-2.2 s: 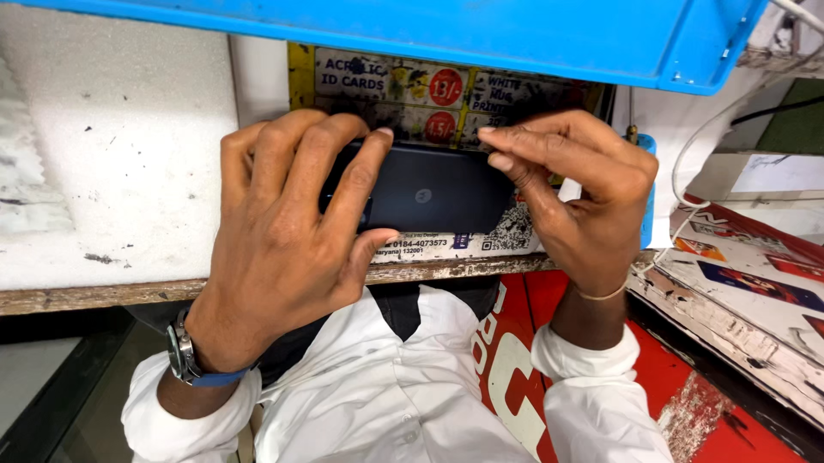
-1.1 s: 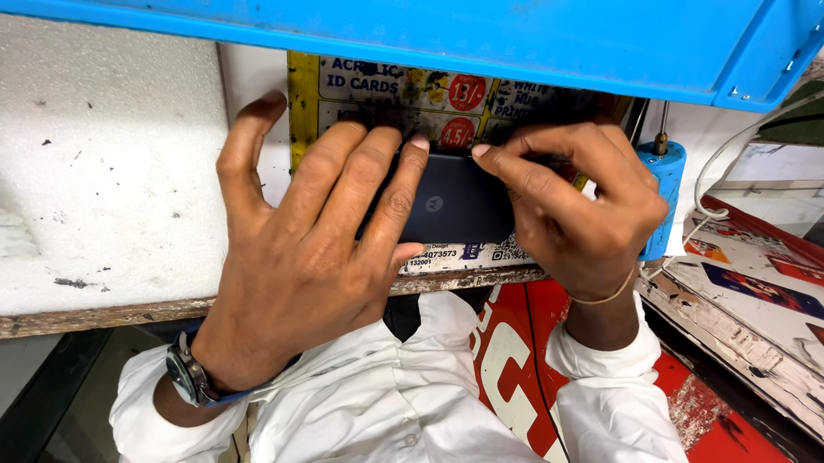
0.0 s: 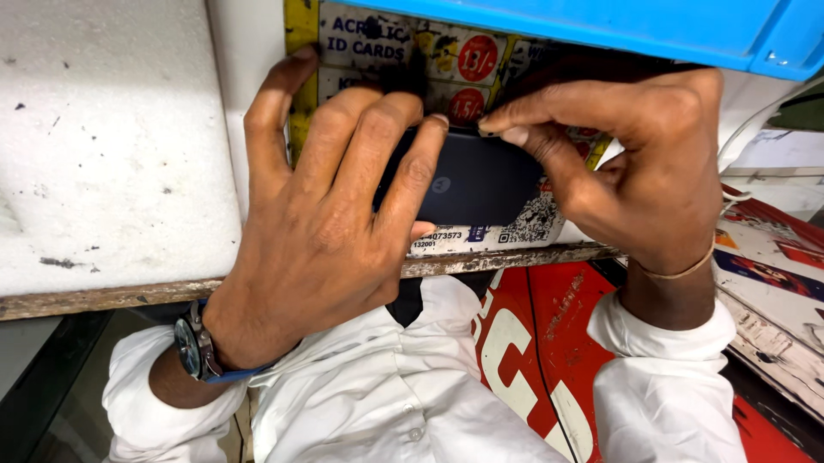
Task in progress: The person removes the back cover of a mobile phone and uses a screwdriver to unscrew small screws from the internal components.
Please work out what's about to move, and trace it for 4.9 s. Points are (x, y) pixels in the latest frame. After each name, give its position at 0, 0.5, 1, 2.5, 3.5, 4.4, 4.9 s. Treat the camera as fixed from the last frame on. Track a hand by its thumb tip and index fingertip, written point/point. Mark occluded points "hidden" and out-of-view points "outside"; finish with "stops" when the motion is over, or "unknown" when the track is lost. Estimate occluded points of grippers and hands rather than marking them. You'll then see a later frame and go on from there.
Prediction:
dark blue smartphone: (420, 175) (430, 189) (433, 187) (431, 190) (408, 182) stops
dark flexible phone back cover: (431, 181) (434, 194) (436, 192) (433, 196) (409, 187) stops
small thin metal blade: (487, 132) (497, 171) (499, 170) (509, 180) (482, 166) (491, 176) (490, 174)
left hand: (443, 211)/(431, 129) (429, 186)/(456, 163) (424, 187)/(454, 160) (429, 190)/(459, 163) (429, 200)/(439, 154) (428, 186)/(449, 162) (432, 201)/(463, 172)
right hand: (524, 119)/(501, 121) (553, 160)/(516, 154) (547, 166)/(518, 157) (579, 179)/(528, 165) (506, 165)/(503, 150) (554, 173)/(504, 155) (542, 165)/(510, 153)

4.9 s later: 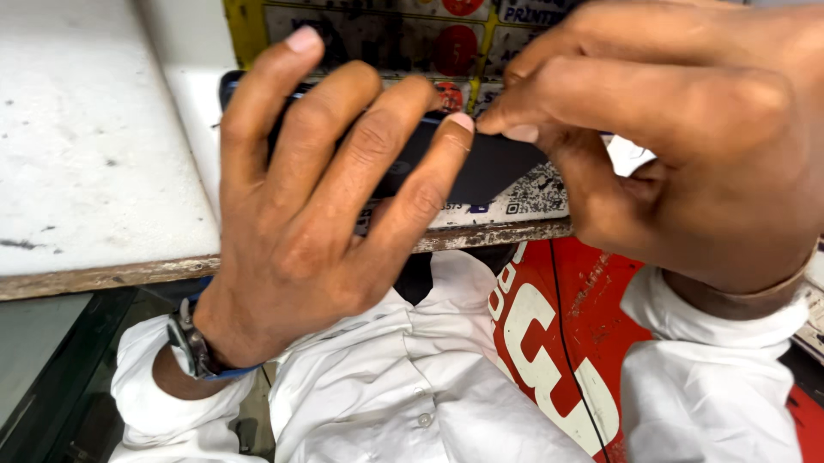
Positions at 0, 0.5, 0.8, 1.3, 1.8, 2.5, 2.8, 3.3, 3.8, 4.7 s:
dark blue smartphone: (384, 149) (378, 151) (378, 151) (368, 147) (369, 145) (363, 150) (374, 139) (361, 139) stops
dark flexible phone back cover: (389, 158) (385, 159) (382, 160) (370, 154) (371, 151) (365, 156) (375, 145) (363, 145) stops
small thin metal blade: (482, 131) (512, 136) (525, 141) (514, 141) (528, 146) (519, 149) (526, 148) (530, 131) (533, 135) (525, 140)
left hand: (412, 170)/(448, 131) (403, 169)/(439, 130) (405, 168)/(447, 133) (422, 173)/(482, 143) (415, 177)/(490, 146) (448, 177)/(483, 151) (456, 175)/(491, 144) (451, 173)/(499, 135) (447, 181)/(500, 140) (448, 178)/(498, 143)
right hand: (548, 115)/(503, 103) (597, 133)/(536, 113) (590, 140)/(548, 117) (574, 143)/(552, 133) (598, 148)/(561, 125) (588, 148)/(569, 133) (582, 150)/(564, 141) (582, 139)/(570, 130) (582, 132)/(573, 123) (582, 139)/(565, 135)

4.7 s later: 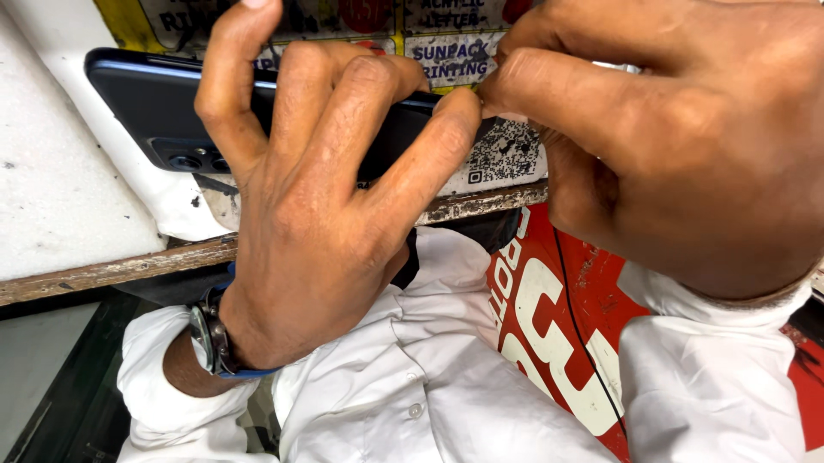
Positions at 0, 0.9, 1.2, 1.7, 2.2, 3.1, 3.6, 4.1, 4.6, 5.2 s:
dark blue smartphone: (294, 121) (305, 110) (299, 110) (312, 106) (326, 123) (329, 113) (310, 113) (308, 115) (307, 115) (301, 114)
dark flexible phone back cover: (296, 127) (307, 116) (301, 116) (314, 110) (329, 128) (331, 116) (313, 117) (311, 118) (310, 118) (304, 117)
small thin metal blade: (485, 109) (509, 105) (505, 107) (507, 98) (505, 104) (500, 105) (493, 103) (494, 106) (500, 108) (500, 102)
left hand: (402, 157)/(450, 114) (387, 166)/(460, 112) (383, 159)/(459, 108) (397, 148)/(478, 84) (401, 160)/(510, 90) (443, 156)/(497, 89) (421, 199)/(485, 94) (422, 207)/(484, 86) (432, 204)/(489, 89) (434, 188)/(483, 71)
right hand: (549, 104)/(526, 100) (535, 109)/(534, 97) (538, 101)/(531, 96) (535, 86)/(525, 89) (512, 113)/(522, 102) (510, 110)/(521, 95) (508, 106)/(514, 96) (508, 100)/(508, 89) (507, 108)/(520, 99) (514, 106)/(520, 94)

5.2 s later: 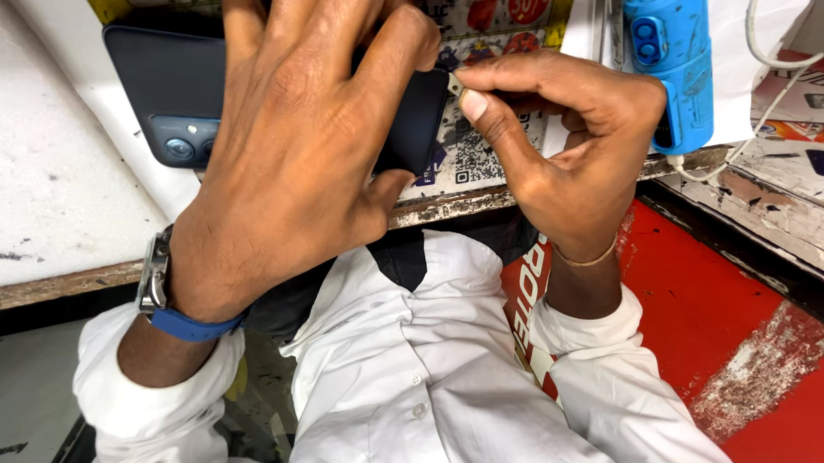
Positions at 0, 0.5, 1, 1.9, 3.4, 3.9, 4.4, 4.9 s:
dark blue smartphone: (276, 103) (284, 115) (283, 113) (287, 105) (293, 114) (299, 103) (296, 109) (292, 111)
dark flexible phone back cover: (278, 105) (286, 118) (286, 116) (290, 108) (296, 117) (302, 107) (298, 112) (295, 115)
small thin metal blade: (457, 87) (462, 93) (467, 90) (513, 76) (464, 73) (460, 66) (456, 59) hidden
left hand: (408, 173)/(425, 54) (404, 179)/(430, 57) (412, 169)/(444, 40) (420, 169)/(444, 64) (401, 175)/(491, 102) (394, 170)/(459, 113) (397, 165)/(445, 132) (414, 133)/(439, 100)
right hand: (472, 91)/(473, 78) (472, 94)/(477, 80) (474, 91)/(478, 77) (524, 78)/(528, 68) (465, 89)/(478, 53) (470, 93)/(487, 62) (466, 88)/(476, 50) (476, 88)/(485, 62)

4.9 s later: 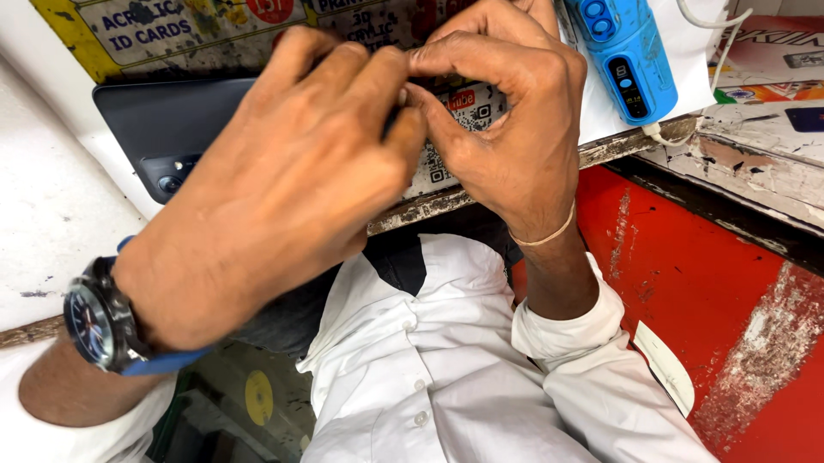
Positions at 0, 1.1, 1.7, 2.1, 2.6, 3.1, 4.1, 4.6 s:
dark blue smartphone: (255, 136) (267, 133) (267, 141) (256, 131) (234, 158) (243, 203) (240, 222) (262, 227)
dark flexible phone back cover: (257, 139) (269, 136) (270, 143) (259, 130) (234, 158) (247, 184) (282, 214) (282, 224)
left hand: (369, 142)/(386, 109) (373, 212)/(403, 174) (354, 225)/(380, 196) (361, 167)/(431, 130) (233, 235)/(46, 172) (266, 245)/(162, 146) (311, 283)/(114, 97) (302, 307)/(171, 86)
right hand: (421, 94)/(421, 70) (413, 105)/(412, 67) (406, 104)/(409, 74) (403, 124)/(399, 43) (354, 181)/(328, 180) (345, 205)/(335, 189) (335, 233)/(278, 208) (333, 256)/(286, 217)

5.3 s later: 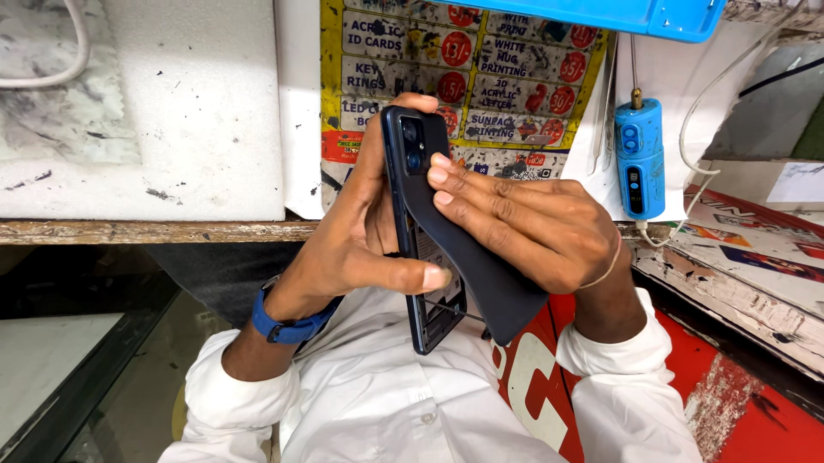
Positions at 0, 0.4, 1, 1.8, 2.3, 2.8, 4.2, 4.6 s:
dark blue smartphone: (424, 229) (423, 231) (433, 241) (434, 246) stops
dark flexible phone back cover: (469, 239) (479, 242) (475, 252) (483, 254) (492, 257) (501, 257) (494, 254) (504, 253)
left hand: (434, 273)/(417, 108) (434, 279)/(423, 113) (437, 274)/(442, 117) (435, 277)/(447, 132) (432, 281)/(449, 135) (432, 285)/(455, 133) (430, 341)/(446, 130) (432, 329)/(459, 127)
right hand: (459, 213)/(445, 186) (462, 212)/(449, 186) (464, 192)/(445, 166) (476, 187)/(451, 170) (481, 188)/(456, 174) (467, 212)/(461, 172) (483, 180)/(459, 158) (486, 181)/(467, 153)

